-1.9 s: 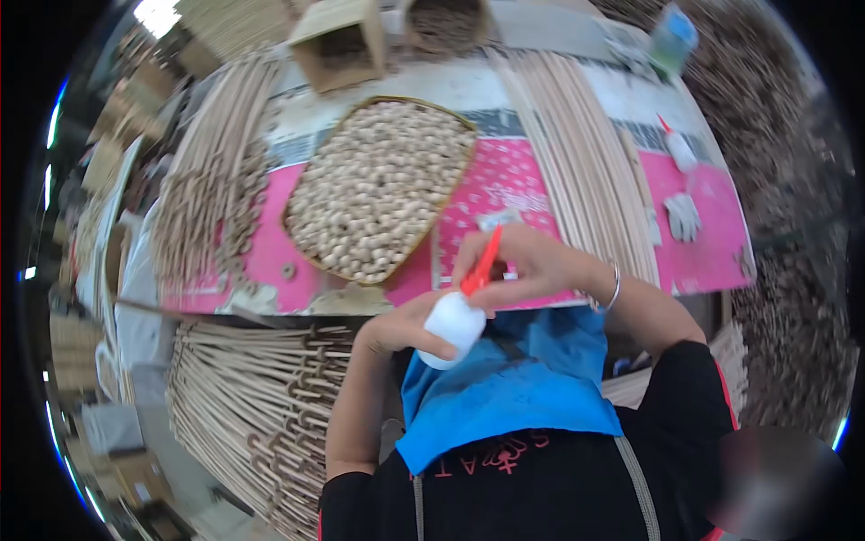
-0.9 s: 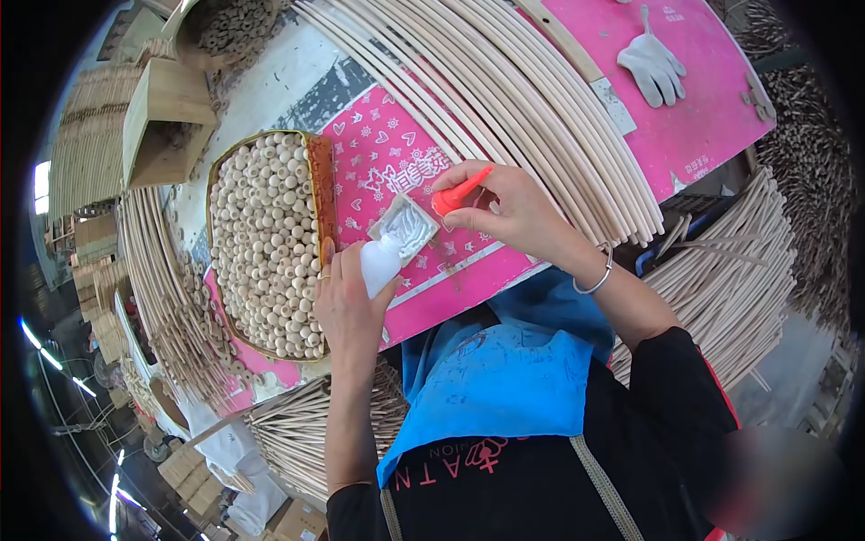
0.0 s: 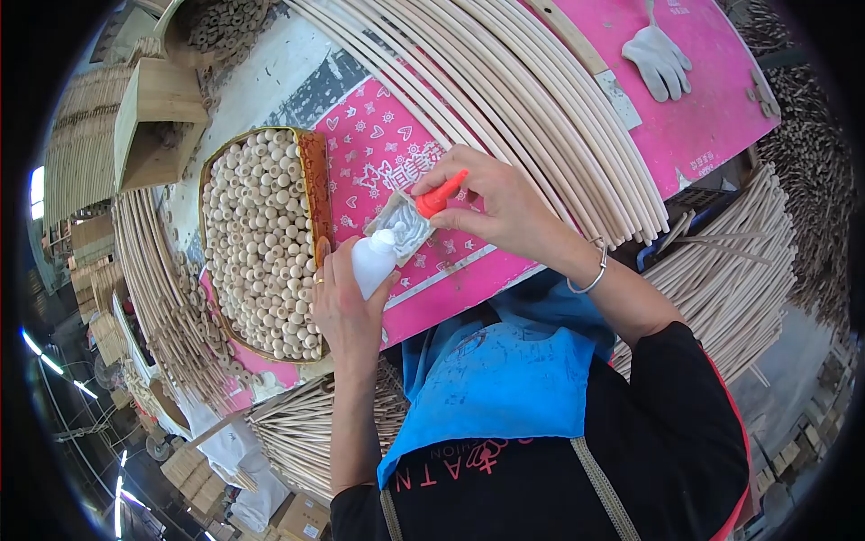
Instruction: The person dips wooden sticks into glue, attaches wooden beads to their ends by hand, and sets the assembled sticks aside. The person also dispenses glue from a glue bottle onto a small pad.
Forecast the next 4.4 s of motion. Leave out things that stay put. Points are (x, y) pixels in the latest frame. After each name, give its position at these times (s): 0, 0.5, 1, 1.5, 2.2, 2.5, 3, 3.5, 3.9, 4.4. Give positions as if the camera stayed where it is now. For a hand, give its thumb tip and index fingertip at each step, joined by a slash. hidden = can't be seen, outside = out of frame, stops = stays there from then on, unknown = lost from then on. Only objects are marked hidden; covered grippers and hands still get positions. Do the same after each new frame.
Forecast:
white glue bottle: (373, 262) (364, 270) (356, 283) (375, 275) (278, 325) (196, 431) (224, 405) stops
red nozzle cap: (438, 196) (389, 225) (393, 219) (361, 273) (255, 337) (174, 434) (206, 419) stops
long wooden stick: hidden hidden hidden hidden hidden hidden hidden hidden (470, 112) (440, 79)
left hand: (393, 274)/(356, 240) (394, 273)/(349, 245) (387, 285)/(342, 258) (397, 296)/(350, 261) (288, 359)/(237, 363) (207, 390)/(192, 409) (220, 389)/(219, 399) (217, 415)/(222, 428) (291, 300)/(292, 280) (288, 306)/(282, 292)
right hand: (438, 224)/(422, 193) (404, 246)/(390, 225) (407, 239)/(389, 217) (375, 295)/(348, 271) (258, 376)/(245, 349) (206, 393)/(172, 359) (486, 195)/(514, 173) (505, 167)/(513, 159) (522, 206)/(505, 200) (384, 245)/(395, 230)

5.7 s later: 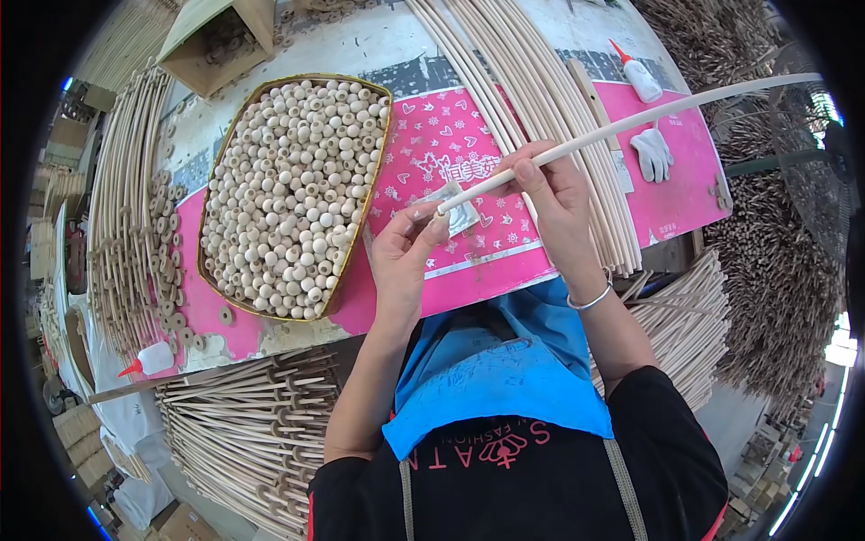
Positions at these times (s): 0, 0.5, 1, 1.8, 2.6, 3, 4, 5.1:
long wooden stick: (622, 124) (641, 165) (635, 248) hidden hidden hidden hidden hidden
long wooden stick: hidden hidden hidden hidden hidden (607, 86) (554, 102) (624, 147)
round wooden bead: hidden hidden hidden hidden hidden (320, 210) (421, 236) (440, 224)
left hand: (441, 222)/(441, 206) (435, 225)/(440, 210) (457, 206)/(445, 176) (635, 215)/(631, 168) (328, 226)/(329, 209) (320, 216)/(318, 203) (418, 238)/(421, 227) (439, 223)/(443, 215)
right hand: (522, 161)/(512, 162) (521, 195)/(512, 193) (534, 262)/(523, 262) (634, 379)/(630, 368) (594, 198)/(601, 197) (607, 159)/(593, 158) (457, 190)/(463, 185) (514, 184)/(505, 184)

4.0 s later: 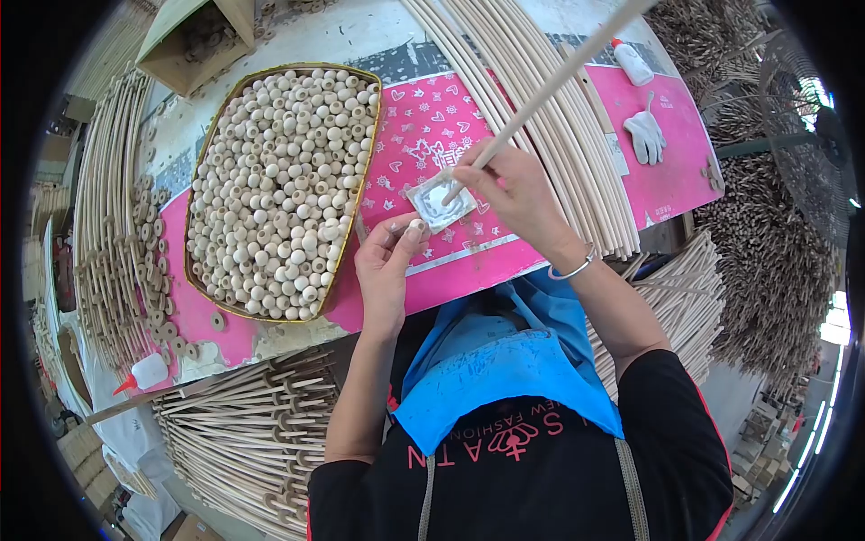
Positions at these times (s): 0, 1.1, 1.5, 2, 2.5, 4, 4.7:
long wooden stick: (554, 84) (629, 130) (648, 187) (565, 241) (575, 254) hidden hidden
round wooden bead: (418, 226) (439, 212) (447, 204) (394, 198) (308, 206) hidden hidden
left hand: (416, 228)/(418, 216) (438, 212)/(441, 203) (446, 205)/(446, 196) (416, 199)/(407, 171) (276, 211)/(286, 167) (321, 204)/(326, 184) (411, 227)/(411, 205)
right hand: (457, 176)/(462, 171) (517, 168)/(507, 168) (539, 187)/(523, 190) (613, 284)/(627, 251) (606, 270)/(607, 255) (596, 168)/(599, 164) (489, 150)/(495, 145)

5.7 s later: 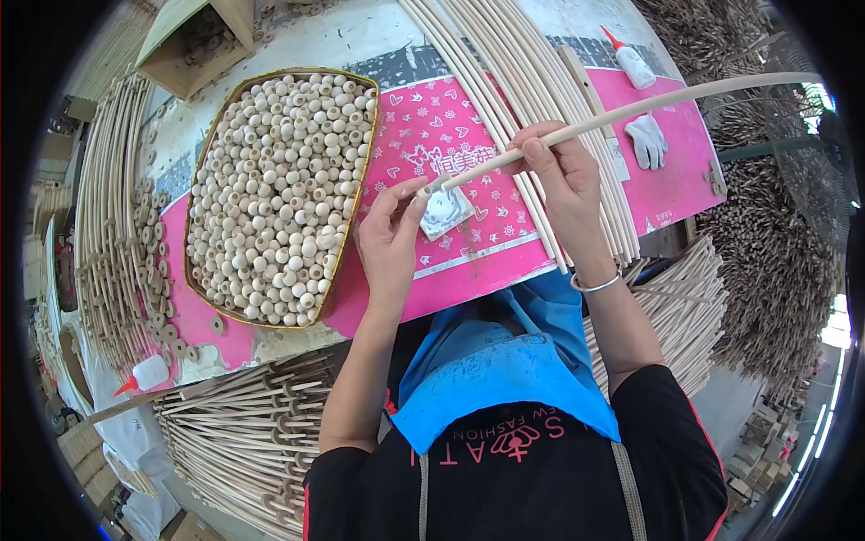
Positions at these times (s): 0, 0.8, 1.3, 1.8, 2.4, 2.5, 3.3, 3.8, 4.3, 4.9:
long wooden stick: (622, 112) (641, 186) (640, 233) (578, 287) (627, 319) hidden hidden hidden hidden hidden
round wooden bead: (423, 193) (429, 206) (440, 213) (411, 210) hidden hidden hidden hidden hidden hidden
long wooden stick: hidden hidden hidden hidden hidden hidden hidden (553, 105) (517, 96) (616, 123)
round wooden bead: hidden hidden hidden hidden hidden hidden hidden (345, 183) (411, 225) (432, 210)
left hand: (420, 199)/(420, 182) (428, 207)/(433, 191) (455, 208)/(457, 181) (427, 209)/(429, 181) (591, 199)/(585, 159) (595, 218)/(591, 177) (303, 194)/(303, 166) (338, 195)/(345, 179) (409, 225)/(412, 216) (434, 212)/(428, 202)
right hand: (531, 141)/(515, 143) (528, 193)/(519, 189) (553, 217)/(534, 210) (634, 321)/(638, 306) (631, 366)/(631, 355) (661, 370)/(661, 359) (570, 202)/(585, 198) (497, 175)/(500, 167) (454, 180)/(458, 174) (524, 154)/(516, 149)

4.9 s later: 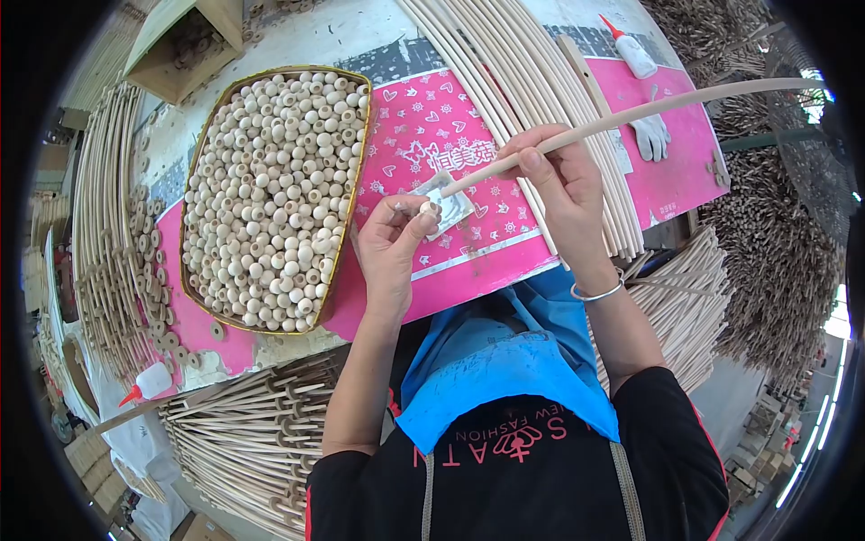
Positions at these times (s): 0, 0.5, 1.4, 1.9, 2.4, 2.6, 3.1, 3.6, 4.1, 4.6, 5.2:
long wooden stick: (622, 118) (625, 139) (569, 279) (654, 322) hidden hidden hidden hidden hidden hidden hidden
round wooden bead: (430, 210) (431, 216) (394, 205) hidden hidden hidden hidden hidden hidden hidden hidden
long wooden stick: hidden hidden hidden hidden hidden hidden (559, 102) (482, 93) (606, 97) (616, 123) (641, 195)
round wooden bead: hidden hidden hidden hidden hidden hidden hidden (391, 230) (408, 208) (435, 206) (438, 216)
left hand: (431, 212)/(425, 202) (432, 218)/(427, 209) (412, 208)/(408, 180) (570, 193)/(556, 127) (437, 247)/(435, 212) (351, 228)/(342, 194) (339, 211)/(343, 191) (389, 231)/(401, 210) (409, 211)/(411, 198) (424, 208)/(434, 191) (431, 220)/(439, 207)
right hand: (525, 151)/(515, 145) (513, 181)/(505, 173) (629, 317)/(632, 302) (650, 349)/(643, 337) (690, 275)/(696, 265) (579, 213)/(593, 206) (532, 172)/(534, 161) (439, 185)/(444, 177) (509, 150)/(507, 143) (522, 161)/(516, 155) (514, 210)/(516, 200)

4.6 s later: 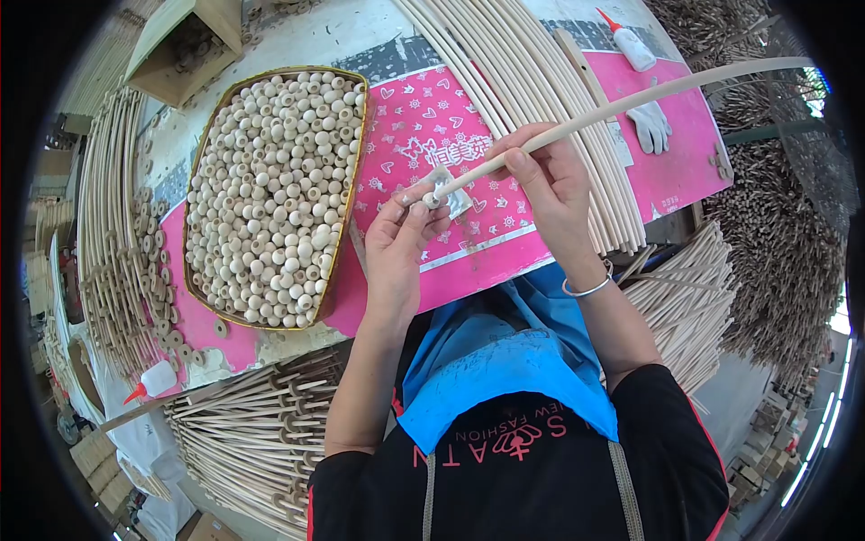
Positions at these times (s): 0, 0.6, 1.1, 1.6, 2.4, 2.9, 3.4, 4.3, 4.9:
long wooden stick: (608, 111) (638, 185) (601, 253) (597, 326) hidden hidden hidden hidden hidden
round wooden bead: (431, 200) (434, 211) (400, 198) (444, 181) hidden hidden hidden hidden hidden
long wooden stick: hidden hidden hidden hidden hidden (522, 108) (509, 81) (623, 114) (641, 193)
round wooden bead: hidden hidden hidden hidden hidden hidden (314, 188) (430, 195) (426, 203)
left hand: (420, 203)/(430, 185) (427, 214)/(435, 201) (413, 198)/(409, 170) (438, 171)/(461, 157) (322, 215)/(321, 186) (308, 202)/(315, 186) (317, 195)/(313, 181) (421, 199)/(425, 182) (422, 205)/(431, 192)
right hand: (514, 153)/(509, 147) (508, 202)/(510, 192) (625, 278)/(650, 246) (609, 350)/(605, 339) (589, 232)/(590, 218) (551, 153)/(541, 151) (445, 161)/(452, 154) (530, 144)/(515, 145) (510, 198)/(504, 196)

